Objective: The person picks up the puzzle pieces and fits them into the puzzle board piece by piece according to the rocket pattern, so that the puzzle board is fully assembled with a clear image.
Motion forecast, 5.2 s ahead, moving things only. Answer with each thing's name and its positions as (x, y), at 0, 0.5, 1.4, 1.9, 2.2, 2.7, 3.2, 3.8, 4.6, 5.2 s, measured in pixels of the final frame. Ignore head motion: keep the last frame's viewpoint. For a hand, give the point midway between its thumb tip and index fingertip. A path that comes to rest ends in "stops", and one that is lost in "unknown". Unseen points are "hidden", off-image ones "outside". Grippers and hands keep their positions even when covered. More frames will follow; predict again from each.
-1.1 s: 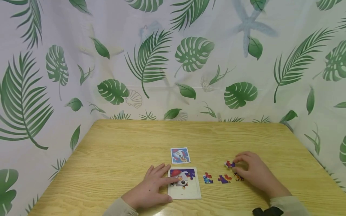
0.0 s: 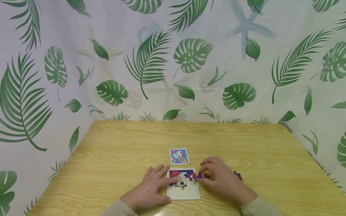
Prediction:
purple and red puzzle piece with white tab: (196, 176) (191, 179) stops
blue and red corner puzzle piece: (206, 180) (206, 180) (206, 180) (206, 180) (206, 180) (206, 180) (207, 180) (206, 180) (201, 179) (197, 180)
right hand: (203, 172) (198, 175) (196, 177) (196, 177) (201, 172) (212, 173) (212, 174) (212, 175) (207, 174) (203, 175)

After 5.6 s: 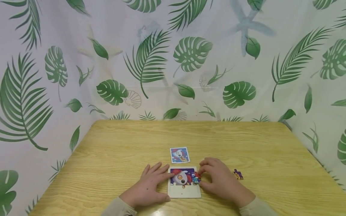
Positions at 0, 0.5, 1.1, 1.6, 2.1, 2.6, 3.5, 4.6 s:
blue and red corner puzzle piece: (196, 178) (180, 187) (176, 190) stops
right hand: (202, 174) (188, 181) (184, 183) (185, 185) (184, 185) (189, 177) (224, 167) (226, 172)

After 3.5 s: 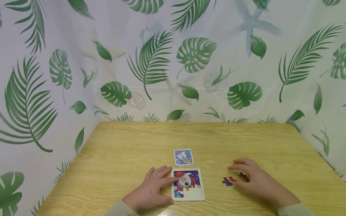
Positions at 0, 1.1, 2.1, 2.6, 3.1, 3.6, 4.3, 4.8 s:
purple and orange-red edge puzzle piece: (229, 181) (229, 180) (218, 180) (203, 185) (189, 192) stops
right hand: (229, 170) (231, 175) (221, 174) (208, 179) (197, 185) (195, 185) (195, 186) (197, 188)

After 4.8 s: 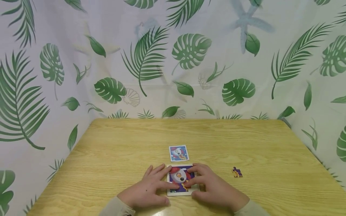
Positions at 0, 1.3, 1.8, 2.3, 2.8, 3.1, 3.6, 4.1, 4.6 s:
purple and yellow corner puzzle piece: (237, 172) (237, 172) (237, 172) (236, 171) (234, 171) (217, 175) (198, 183) (191, 186) (191, 187)
left hand: (180, 187) (180, 181) (179, 180) (180, 180) (180, 180) (180, 180) (180, 180) (181, 179) (192, 190)
right hand: (192, 184) (226, 161) (235, 164) (237, 166) (233, 166) (219, 170) (203, 177) (199, 180) (198, 179)

